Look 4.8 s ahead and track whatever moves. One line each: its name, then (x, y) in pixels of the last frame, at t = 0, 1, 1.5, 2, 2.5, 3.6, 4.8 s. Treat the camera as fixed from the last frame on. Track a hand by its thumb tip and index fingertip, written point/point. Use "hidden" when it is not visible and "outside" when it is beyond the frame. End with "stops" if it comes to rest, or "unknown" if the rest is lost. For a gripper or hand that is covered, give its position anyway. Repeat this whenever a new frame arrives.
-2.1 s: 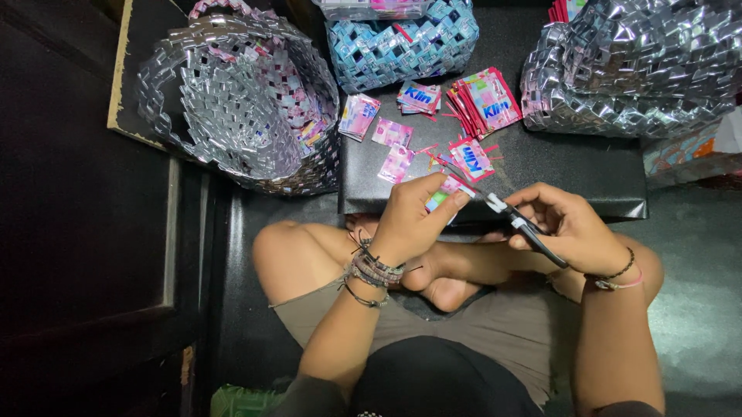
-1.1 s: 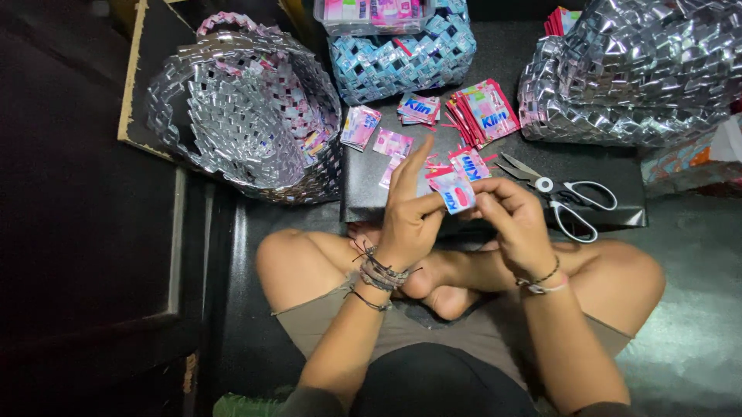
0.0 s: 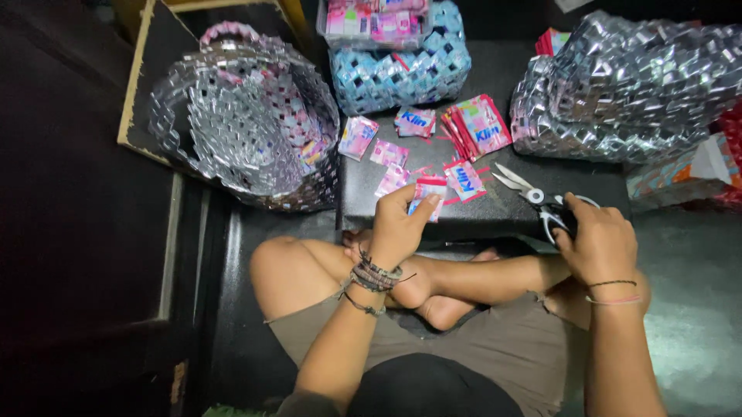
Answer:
black and white scissors: (545, 203) (492, 220) (493, 222) (495, 222) (495, 223) (530, 211) (557, 196)
trimmed pink Klin sachet: (428, 197) (431, 214) (432, 218) (433, 218) (433, 218) (423, 207) (428, 212)
left hand: (436, 196)/(431, 210) (440, 208)/(427, 221) (443, 212)/(418, 226) (442, 213)/(419, 226) (443, 214)/(430, 225) (433, 202)/(425, 214) (430, 215)/(440, 218)
right hand: (558, 234)/(568, 195) (503, 253)/(491, 213) (507, 257)/(493, 216) (508, 257)/(494, 216) (507, 256)/(494, 218) (533, 240)/(531, 205) (446, 210)/(423, 206)

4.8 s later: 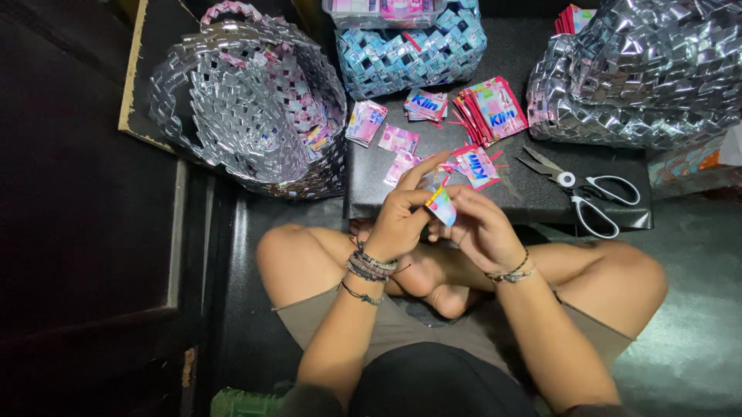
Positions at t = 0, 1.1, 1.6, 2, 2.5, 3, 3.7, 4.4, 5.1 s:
trimmed pink Klin sachet: (441, 203) (435, 157) (427, 104) stops
red-edged Klin sachet: (477, 167) (477, 167) (477, 167) (477, 167) (477, 167) (477, 167) (475, 167) (477, 166) (441, 164)
left hand: (443, 205)/(453, 209) (410, 151)/(413, 155) (380, 150)/(389, 151) (380, 150)/(389, 151) (378, 148)/(387, 149) (379, 150)/(388, 151) (385, 152)/(391, 153) (377, 150)/(384, 149) (412, 161)/(412, 149)
right hand: (459, 200)/(435, 195) (454, 151)/(461, 152) (444, 103)/(449, 98) (440, 102)/(444, 94) (422, 175)/(426, 161) (404, 178)/(417, 168) (472, 184)/(496, 174) (470, 181)/(491, 175) (459, 179)/(472, 147)

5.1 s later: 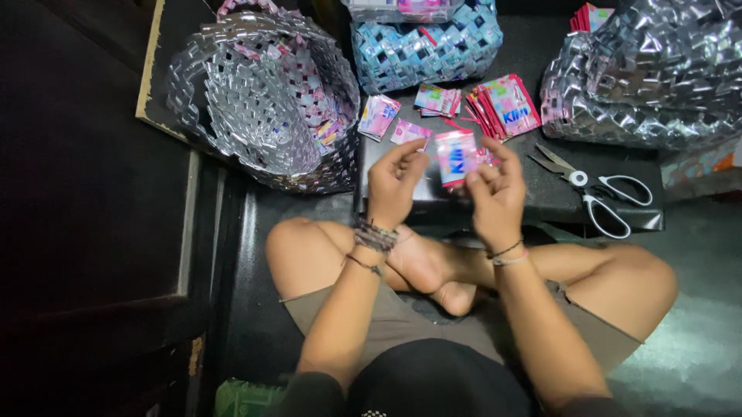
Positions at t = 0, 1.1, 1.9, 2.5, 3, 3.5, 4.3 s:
red-edged Klin sachet: (456, 158) (364, 162) (425, 174) (427, 171) (434, 169) (445, 171) (437, 166)
pink wrapper cutout: hidden (404, 175) (453, 170) (453, 178) (461, 168) (451, 168) (438, 165)
left hand: (426, 155)/(425, 144) (365, 161)/(365, 152) (429, 175)/(430, 164) (435, 167)/(433, 160) (436, 161)/(438, 157) (439, 171)/(447, 164) (429, 164)/(439, 148)
right hand: (471, 175)/(485, 143) (400, 185)/(411, 174) (450, 170)/(459, 171) (477, 184)/(473, 187) (467, 179)/(478, 173) (455, 190)/(451, 181) (455, 192)/(463, 170)

